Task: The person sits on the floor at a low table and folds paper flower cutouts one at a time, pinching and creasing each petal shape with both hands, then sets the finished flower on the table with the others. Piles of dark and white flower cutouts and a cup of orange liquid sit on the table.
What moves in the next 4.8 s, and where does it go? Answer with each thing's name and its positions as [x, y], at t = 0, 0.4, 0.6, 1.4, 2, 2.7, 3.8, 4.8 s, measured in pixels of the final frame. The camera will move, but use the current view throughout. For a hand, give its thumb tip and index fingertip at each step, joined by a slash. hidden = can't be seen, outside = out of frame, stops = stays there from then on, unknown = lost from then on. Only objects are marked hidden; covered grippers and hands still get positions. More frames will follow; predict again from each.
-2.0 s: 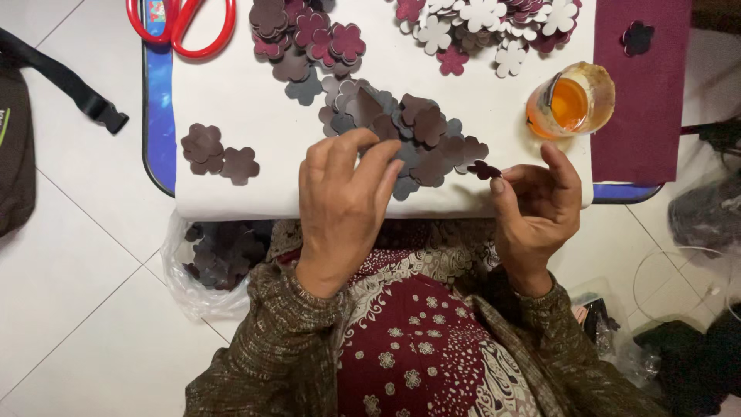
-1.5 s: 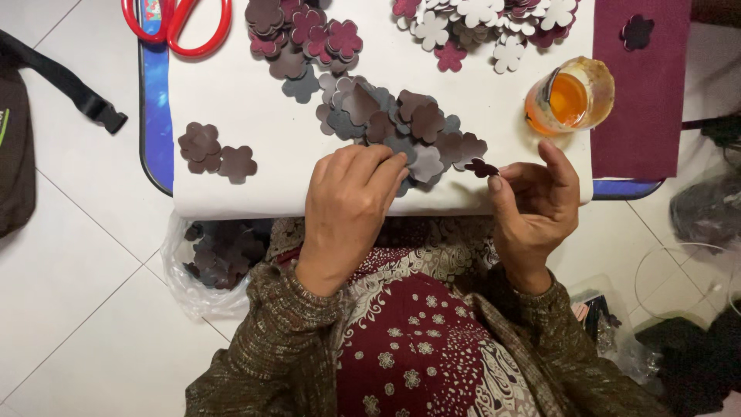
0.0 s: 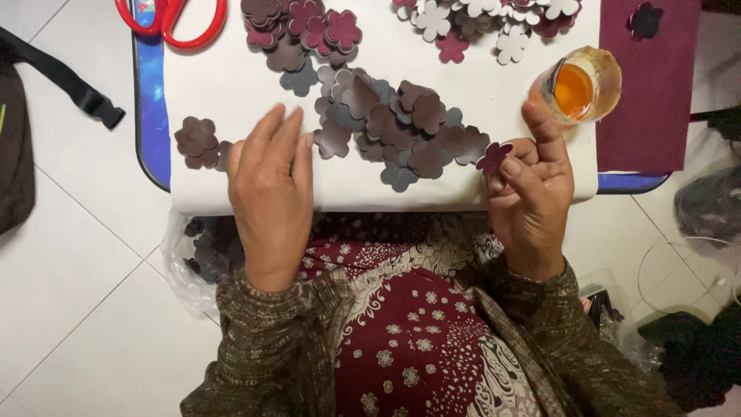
maroon flower cutout with white back: [494, 159] [497, 160] [492, 164] [502, 180] [493, 180] [445, 174] [428, 188] [425, 182]
dark brown flower cutout: hidden hidden hidden [424, 133] [430, 167] [422, 174] [425, 190] [422, 182]
left hand: [311, 139]/[300, 119] [405, 135]/[400, 107] [423, 123]/[413, 85] [428, 156]/[419, 148] [412, 160]/[416, 148] [391, 152]/[432, 147] [397, 158]/[432, 159] [420, 183]/[417, 136]
right hand: [508, 161]/[529, 109] [511, 162]/[528, 103] [506, 166]/[525, 112] [512, 180]/[534, 111] [504, 178]/[526, 109] [469, 170]/[476, 106] [451, 185]/[446, 108] [455, 170]/[465, 98]

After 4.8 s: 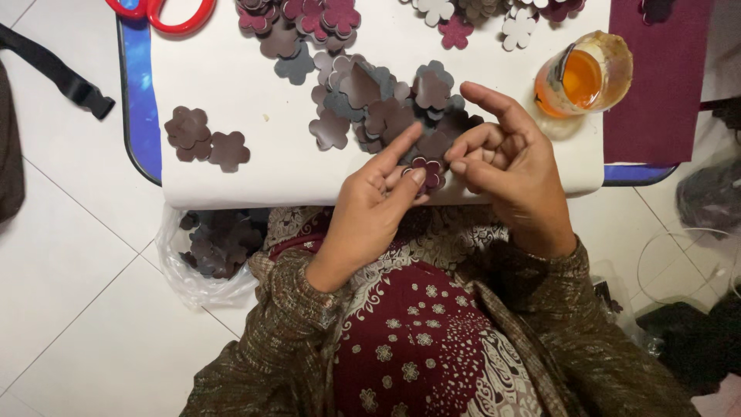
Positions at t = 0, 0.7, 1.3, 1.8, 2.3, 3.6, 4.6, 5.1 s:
maroon flower cutout with white back: [426, 174] [425, 170] [435, 167] [438, 170] [436, 168] [442, 167] [443, 166] [454, 173]
dark brown flower cutout: [423, 174] [421, 169] [432, 164] [435, 166] [433, 166] [441, 164] [443, 164] [452, 171]
left hand: [421, 175]/[418, 126] [419, 171]/[394, 104] [429, 175]/[382, 96] [419, 171]/[380, 104] [423, 169]/[386, 101] [426, 165]/[388, 100] [433, 171]/[403, 106] [455, 190]/[420, 110]

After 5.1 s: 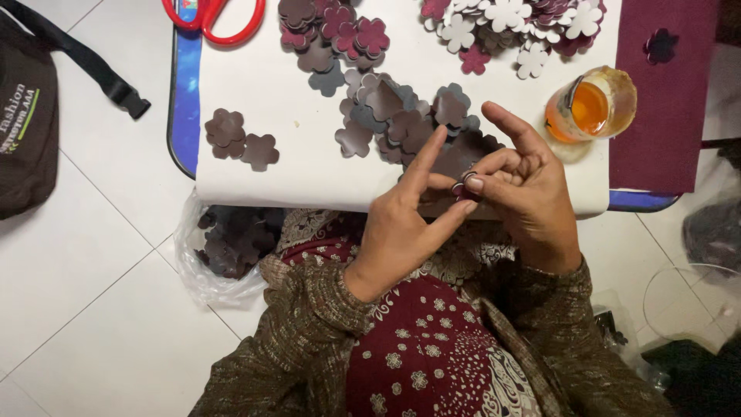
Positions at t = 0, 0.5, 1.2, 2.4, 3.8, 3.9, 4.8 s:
maroon flower cutout with white back: [465, 189] [458, 186] [336, 25] stops
dark brown flower cutout: [464, 186] [457, 184] [335, 25] stops
maroon flower cutout with white back: hidden hidden hidden [480, 79] [456, 191] [453, 194] [445, 225]
left hand: [466, 205]/[437, 127] [449, 195]/[421, 119] [408, 115]/[404, 95] [464, 70]/[471, 67] [439, 195]/[420, 129] [438, 198]/[417, 128] [425, 224]/[417, 161]
right hand: [475, 181]/[489, 112] [502, 174]/[506, 100] [483, 182]/[500, 119] [532, 142]/[560, 130] [468, 216]/[459, 194] [479, 212]/[467, 190] [465, 226]/[491, 189]

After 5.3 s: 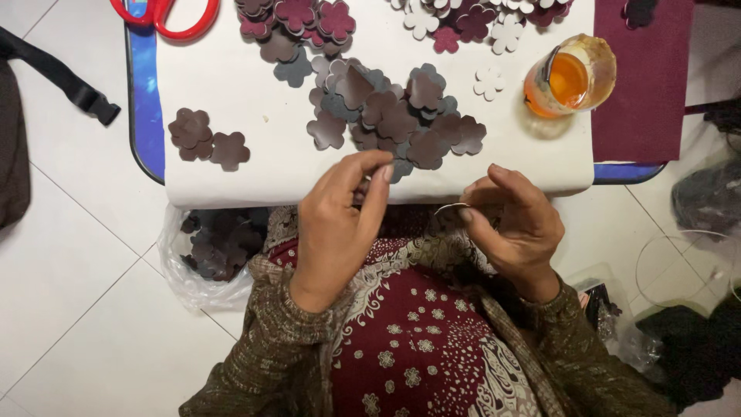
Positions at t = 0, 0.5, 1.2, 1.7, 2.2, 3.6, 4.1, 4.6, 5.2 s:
maroon flower cutout with white back: [450, 212] [447, 209] [445, 210] [423, 169] [430, 173] [428, 172] [449, 155] [440, 183] [431, 175]
dark brown flower cutout: hidden hidden hidden hidden hidden [362, 75] [405, 149] [430, 173] [429, 170]
left hand: [386, 174]/[386, 157] [395, 129]/[387, 94] [387, 128]/[384, 121] [386, 133]/[381, 122] [405, 162]/[394, 146] [360, 80]/[347, 73] [390, 150]/[372, 107] [413, 171]/[397, 120] [410, 177]/[390, 126]
right hand: [467, 212]/[495, 167] [461, 210]/[483, 166] [460, 206]/[484, 157] [444, 162]/[450, 109] [450, 167]/[464, 97] [449, 166]/[464, 96] [464, 154]/[509, 79] [460, 183]/[497, 106] [452, 178]/[496, 104]

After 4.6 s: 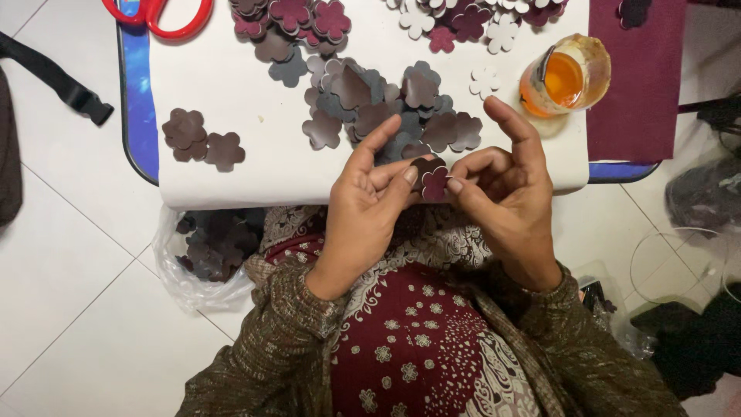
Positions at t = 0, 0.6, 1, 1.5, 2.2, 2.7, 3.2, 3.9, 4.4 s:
maroon flower cutout with white back: [437, 183] [427, 175] [428, 175] [426, 177] [424, 183] [428, 190] [427, 189] [422, 183] [427, 196]
dark brown flower cutout: [426, 173] [425, 169] [426, 170] [425, 172] [422, 179] [427, 187] [426, 186] [421, 181] [426, 194]
left hand: [409, 171]/[394, 120] [406, 177]/[387, 125] [405, 177]/[387, 128] [404, 177]/[386, 127] [412, 185]/[381, 127] [415, 191]/[387, 131] [419, 190]/[386, 130] [414, 184]/[388, 129] [424, 197]/[408, 141]
right hand: [457, 183]/[493, 105] [449, 178]/[492, 103] [447, 177]/[496, 105] [448, 179]/[491, 104] [446, 184]/[478, 114] [444, 185]/[464, 115] [440, 186]/[458, 119] [431, 191]/[461, 122] [449, 191]/[476, 118]

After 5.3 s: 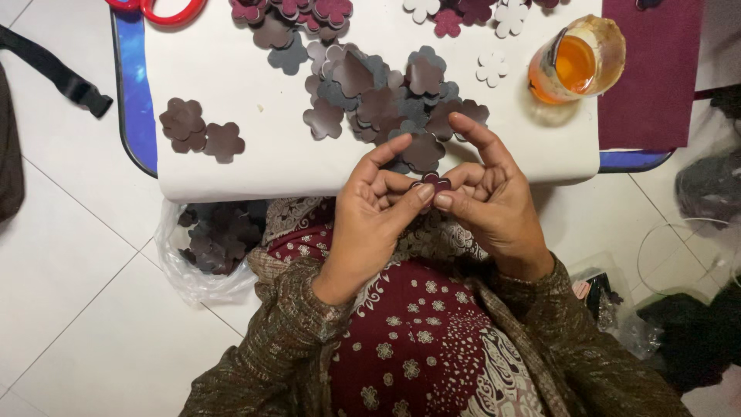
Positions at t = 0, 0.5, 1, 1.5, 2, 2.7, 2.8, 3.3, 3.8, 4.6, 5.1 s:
maroon flower cutout with white back: [432, 189] [428, 186] [429, 184] [424, 178] [425, 177] [425, 184] [426, 184] [427, 184] [427, 184] [428, 183] [438, 202]
left hand: [425, 190]/[406, 137] [422, 185]/[399, 133] [417, 192]/[399, 141] [416, 187]/[392, 135] [416, 188]/[393, 136] [415, 185]/[390, 132] [415, 185]/[389, 131] [417, 186]/[386, 131] [417, 184]/[387, 132] [425, 194]/[400, 140] [435, 211]/[412, 135]
right hand: [443, 197]/[457, 118] [454, 180]/[479, 110] [448, 180]/[475, 112] [436, 190]/[468, 116] [438, 190]/[466, 115] [435, 195]/[461, 118] [436, 195]/[461, 118] [435, 195]/[460, 119] [436, 192]/[462, 118] [445, 180]/[463, 114] [441, 195]/[470, 114]

